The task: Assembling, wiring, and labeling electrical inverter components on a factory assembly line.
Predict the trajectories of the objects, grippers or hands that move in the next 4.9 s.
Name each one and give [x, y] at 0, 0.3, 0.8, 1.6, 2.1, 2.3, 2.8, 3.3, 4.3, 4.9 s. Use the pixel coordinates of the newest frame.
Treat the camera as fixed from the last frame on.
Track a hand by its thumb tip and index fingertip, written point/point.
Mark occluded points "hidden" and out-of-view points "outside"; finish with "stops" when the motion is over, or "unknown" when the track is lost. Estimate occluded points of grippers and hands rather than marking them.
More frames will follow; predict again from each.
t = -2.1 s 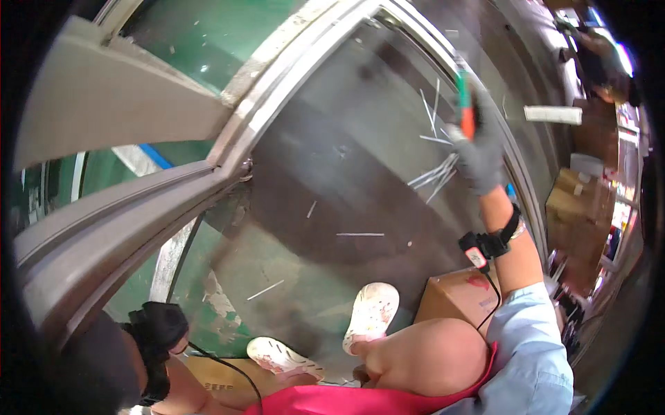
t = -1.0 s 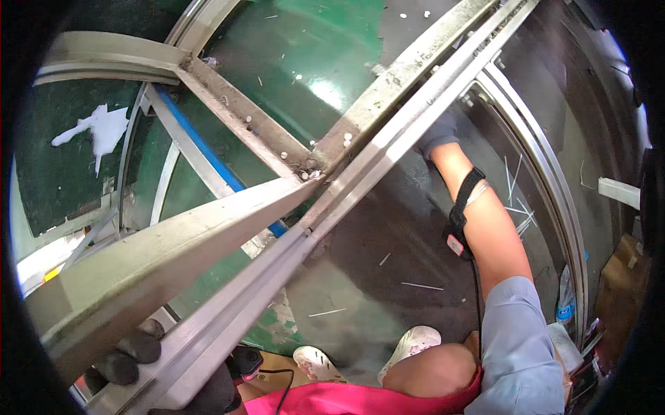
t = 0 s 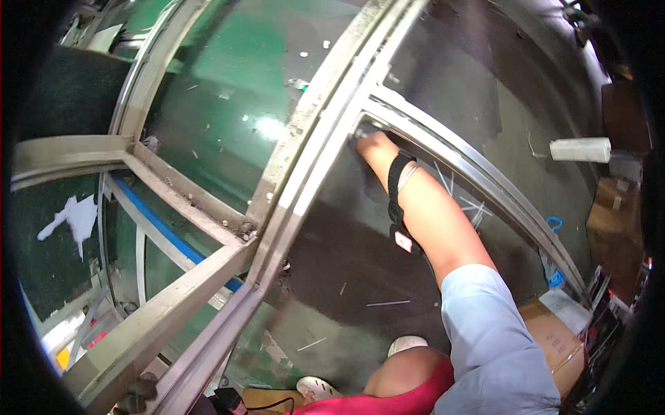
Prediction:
red and green handled cutting pliers: hidden hidden hidden [369, 78] [364, 76] [366, 73] [367, 82] [361, 78] [421, 96] [350, 255]
small white packet: [298, 84] [298, 84] [298, 84] [298, 84] [298, 84] [298, 84] [298, 84] [326, 52] [406, 56] [306, 220]
left hand: outside/[92, 379] outside/[108, 409] outside/[115, 388] outside/[116, 390] outside/[120, 395] outside/[118, 394] outside/[120, 395] outside/[117, 391] [144, 397]/[115, 374] [132, 403]/[114, 365]
right hand: [382, 114]/[379, 103] [377, 110]/[371, 101] [342, 129]/[340, 124] [359, 100]/[370, 94] [357, 95]/[364, 92] [366, 89]/[373, 87] [371, 102]/[377, 98] [360, 98]/[369, 90] [414, 106]/[403, 100] [373, 276]/[362, 260]

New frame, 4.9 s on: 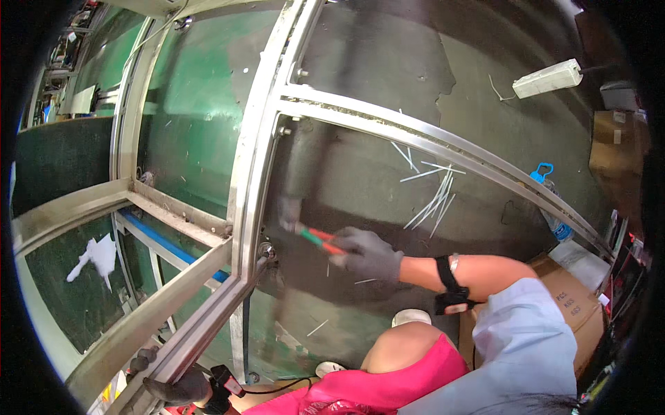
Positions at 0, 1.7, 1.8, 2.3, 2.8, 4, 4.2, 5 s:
red and green handled cutting pliers: [315, 237] outside outside outside [454, 26] [317, 277] [320, 296] [317, 305]
small white packet: [289, 212] outside outside hidden hidden hidden hidden hidden
left hand: [147, 382]/[134, 355] [375, 115]/[366, 111] [374, 118]/[365, 112] [373, 119]/[366, 111] [368, 119]/[361, 111] [319, 281]/[331, 268] [323, 301]/[334, 293] [320, 312]/[330, 300]
right hand: [338, 253]/[329, 240] outside outside outside [459, 8]/[452, 8] [399, 169]/[406, 154] [410, 118]/[418, 86] [460, 190]/[439, 178]

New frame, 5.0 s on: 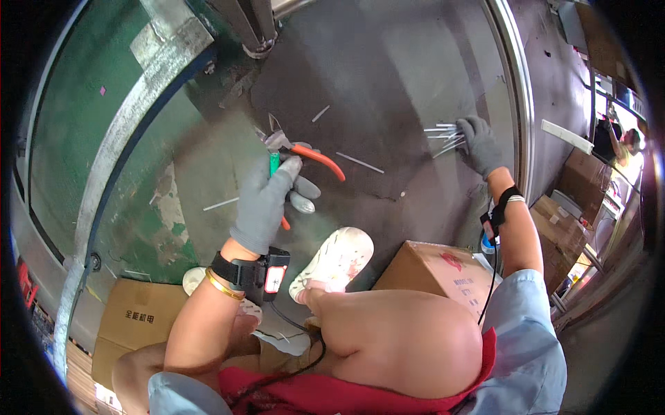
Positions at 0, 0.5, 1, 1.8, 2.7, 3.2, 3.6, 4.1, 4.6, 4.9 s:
red and green handled cutting pliers: [285, 151] [293, 144] [265, 138] [269, 135] [285, 121] [350, 153] [105, 376] outside [185, 403] outside
bunch of white zip tie offcuts: [449, 136] [445, 133] [415, 156] [351, 144] [391, 153] [340, 251] outside [147, 401] hidden hidden
cardboard box lined with black trash bag: [442, 272] [442, 272] [442, 272] [442, 272] [442, 272] [442, 272] [442, 272] [442, 272] [442, 272] [421, 340]
left hand: [291, 161]/[303, 154] [301, 151]/[311, 145] [276, 146]/[281, 149] [277, 142]/[280, 146] [295, 127]/[296, 134] [386, 185]/[366, 171] [118, 404]/[114, 385] outside [189, 404]/[192, 403] outside
right hand: [464, 143]/[461, 120] [458, 134]/[459, 133] [412, 160]/[420, 150] [371, 160]/[373, 152] [391, 160]/[397, 140] [375, 253]/[366, 220] outside/[298, 411] outside/[153, 404] outside [409, 413]/[410, 406]

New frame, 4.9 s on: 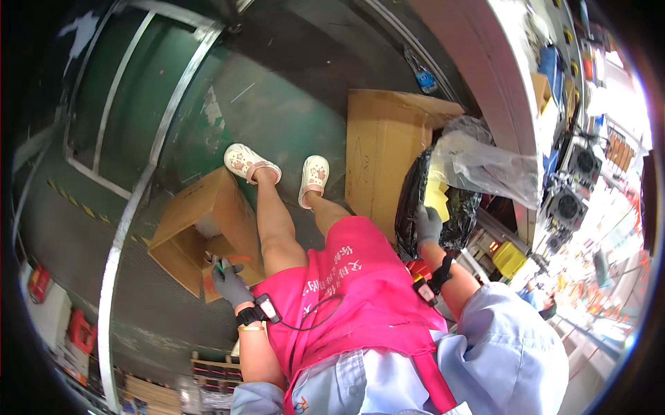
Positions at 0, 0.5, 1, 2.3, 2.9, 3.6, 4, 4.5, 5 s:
red and green handled cutting pliers: [220, 266] [378, 171] [382, 100] hidden hidden hidden hidden hidden [214, 170]
cardboard box lined with black trash bag: [416, 176] [392, 192] [387, 197] [292, 107] [283, 96] [309, 17] outside outside outside
left hand: [226, 259]/[229, 262] [400, 182]/[376, 174] [408, 130]/[400, 117] [219, 128]/[194, 105] [220, 176]/[217, 159] [328, 85]/[316, 77] [376, 14]/[370, 10] [346, 21]/[334, 14] [225, 181]/[226, 174]
right hand: [413, 207]/[414, 206] [411, 244]/[404, 245] [394, 244]/[395, 238] [386, 147]/[377, 139] [411, 140]/[411, 122] [431, 127]/[421, 117] [389, 69]/[382, 53] [395, 39]/[381, 26] [412, 62]/[395, 52]

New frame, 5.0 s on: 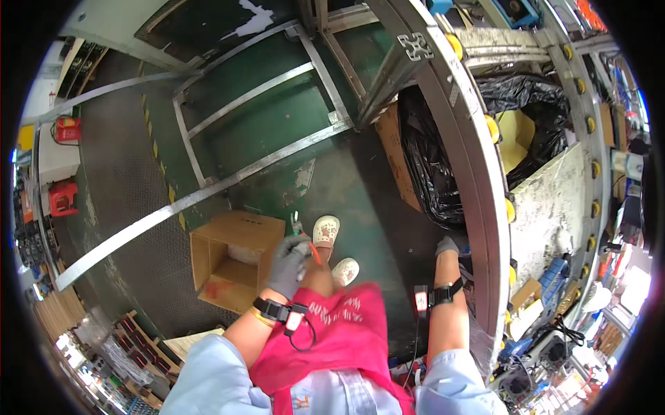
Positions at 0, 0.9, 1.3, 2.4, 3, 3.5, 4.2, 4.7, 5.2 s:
red and green handled cutting pliers: [303, 237] [262, 236] [290, 261] [385, 349] [362, 375] [374, 373] [459, 408] outside [525, 399]
cardboard box lined with black trash bag: [462, 150] [490, 138] [548, 128] stops
open brown cardboard box: [235, 259] [235, 259] [235, 259] [237, 274] [292, 271] [380, 279] [453, 361] stops
left hand: [306, 248]/[308, 244] [262, 244]/[264, 241] [292, 274]/[292, 267] [267, 284]/[252, 276] [296, 275]/[291, 270] [366, 289]/[364, 282] outside [513, 414]/[516, 411] [570, 387]/[573, 383]
right hand: [456, 241]/[451, 227] [432, 218]/[428, 210] [432, 259]/[428, 253] [388, 359]/[386, 360] [363, 384]/[358, 383] [372, 382]/[367, 381] [455, 414]/[458, 398] outside/[479, 412] [514, 405]/[525, 403]

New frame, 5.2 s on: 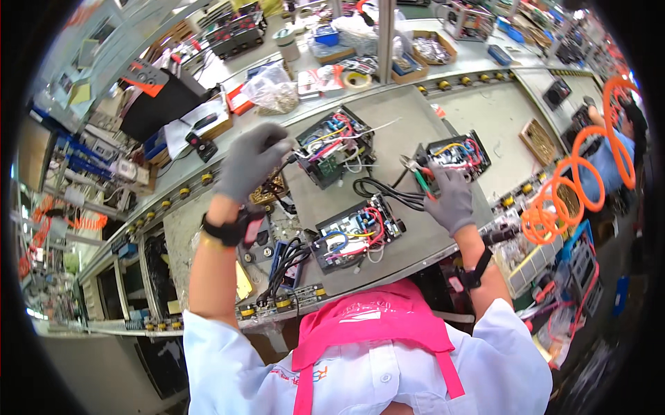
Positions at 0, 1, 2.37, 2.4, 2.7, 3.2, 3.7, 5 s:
red and green handled cutting pliers: [419, 174] [371, 150] [366, 152] [366, 151] [363, 151] [350, 149] [323, 159] [374, 160]
left hand: [287, 146]/[286, 140] [362, 113]/[355, 115] [348, 158]/[355, 144] [349, 159]/[355, 148] [329, 145]/[329, 142] [284, 148]/[287, 146] [301, 157]/[300, 153] [344, 189]/[342, 184]
right hand: [426, 201]/[431, 167] [383, 167]/[383, 142] [380, 161]/[367, 136] [379, 161]/[366, 136] [379, 164]/[365, 141] [370, 160]/[351, 137] [343, 162]/[324, 145] [388, 159]/[379, 155]

